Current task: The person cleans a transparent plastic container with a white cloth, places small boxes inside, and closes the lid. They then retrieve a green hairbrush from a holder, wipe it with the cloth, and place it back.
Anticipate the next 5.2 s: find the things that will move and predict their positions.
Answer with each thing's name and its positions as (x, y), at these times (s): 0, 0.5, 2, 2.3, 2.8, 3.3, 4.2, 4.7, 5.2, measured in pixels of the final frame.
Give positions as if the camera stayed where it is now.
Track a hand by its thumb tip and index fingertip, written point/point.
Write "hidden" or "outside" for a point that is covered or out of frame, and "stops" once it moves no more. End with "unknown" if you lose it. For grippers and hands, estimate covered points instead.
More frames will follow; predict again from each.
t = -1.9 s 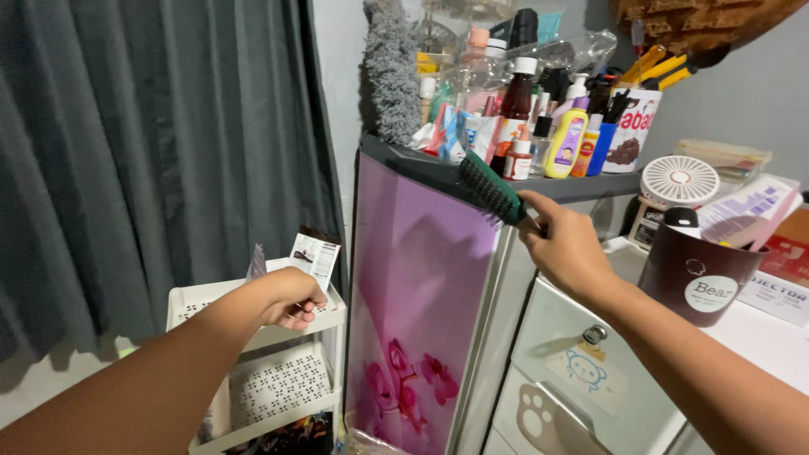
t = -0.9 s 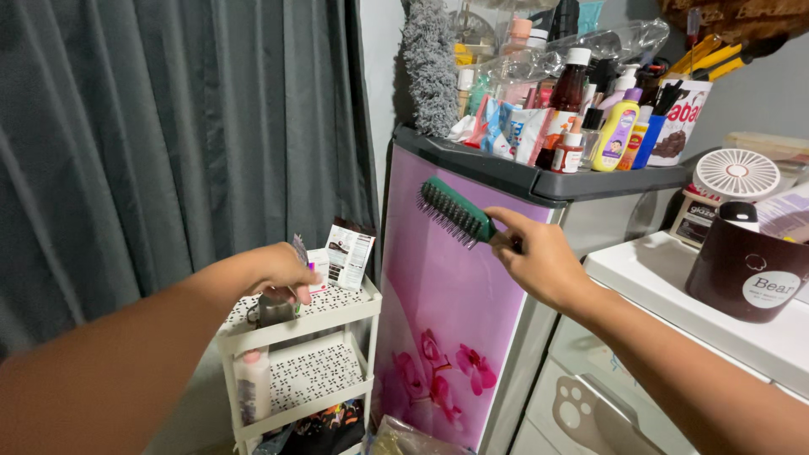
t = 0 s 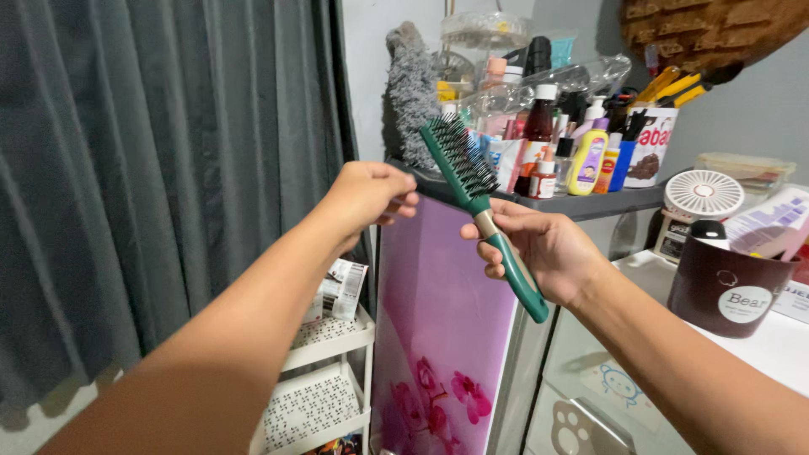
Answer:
green hairbrush: (480, 212) (518, 214) (644, 271) (633, 287) (548, 250) (572, 238) (512, 235) (550, 256) (557, 269)
white cloth: hidden outside outside (720, 187) (623, 264) (659, 273) (601, 310) (641, 234) (649, 233)
left hand: (409, 178)/(411, 191) (478, 166)/(470, 186) (637, 204)/(625, 212) (621, 200)/(621, 213) (501, 186)/(529, 198) (553, 161)/(543, 176) (473, 162)/(510, 168) (511, 181)/(548, 181) (537, 191)/(556, 186)
right hand: (496, 215)/(478, 212) (526, 224)/(520, 192) outside (665, 194)/(659, 178) (590, 283)/(602, 277) (619, 295)/(633, 284) (571, 316)/(578, 318) (596, 243)/(601, 239) (606, 237)/(603, 236)

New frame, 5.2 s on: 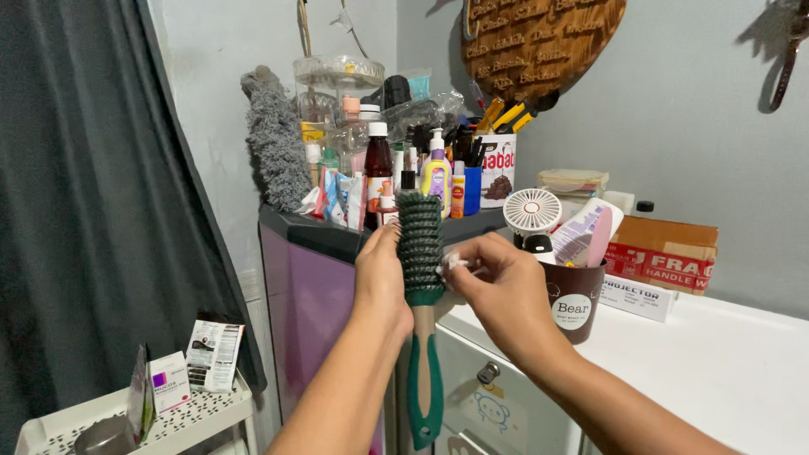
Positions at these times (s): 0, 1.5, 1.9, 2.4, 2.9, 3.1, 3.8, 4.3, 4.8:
green hairbrush: (422, 301) (425, 318) (397, 311) (386, 309) (358, 305) (329, 299) (351, 283) (359, 276) (348, 318)
white cloth: (453, 264) (476, 248) (495, 279) (477, 244) (478, 256) (500, 276) (469, 271) (457, 270) (458, 245)
left hand: (393, 224)/(410, 217) (410, 234)/(439, 240) (381, 226)/(409, 234) (404, 227)/(408, 220) (366, 222)/(376, 216) (329, 215)/(345, 213) (323, 200)/(353, 201) (314, 196)/(363, 192) (344, 217)/(386, 231)
right hand: (452, 265)/(451, 263) (473, 239)/(470, 232) (498, 244)/(484, 251) (457, 207)/(449, 206) (460, 221)/(458, 230) (491, 240)/(485, 246) (425, 226)/(415, 228) (432, 213)/(423, 223) (455, 196)/(435, 206)

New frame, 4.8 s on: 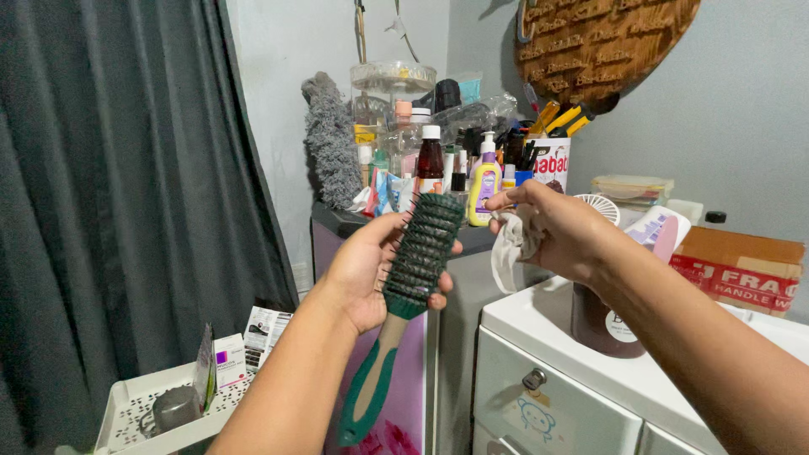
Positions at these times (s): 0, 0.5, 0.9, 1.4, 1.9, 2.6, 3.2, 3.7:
green hairbrush: (402, 310) (389, 301) (310, 271) (328, 283) (433, 325) (417, 288) (388, 301) (362, 296)
white cloth: (511, 246) (515, 250) (522, 266) (467, 258) (448, 239) (411, 203) (425, 207) (441, 212)
left hand: (402, 214)/(441, 229) (392, 205)/(434, 212) (279, 195)/(313, 187) (298, 206)/(333, 213) (376, 207)/(394, 209) (396, 208)/(408, 219) (408, 245)/(411, 225) (385, 251)/(387, 223)
right hand: (509, 197)/(489, 207) (502, 209)/(492, 216) (519, 233)/(515, 236) (468, 233)/(463, 232) (381, 221)/(369, 195) (425, 205)/(419, 194) (431, 199)/(425, 196) (438, 197)/(428, 196)

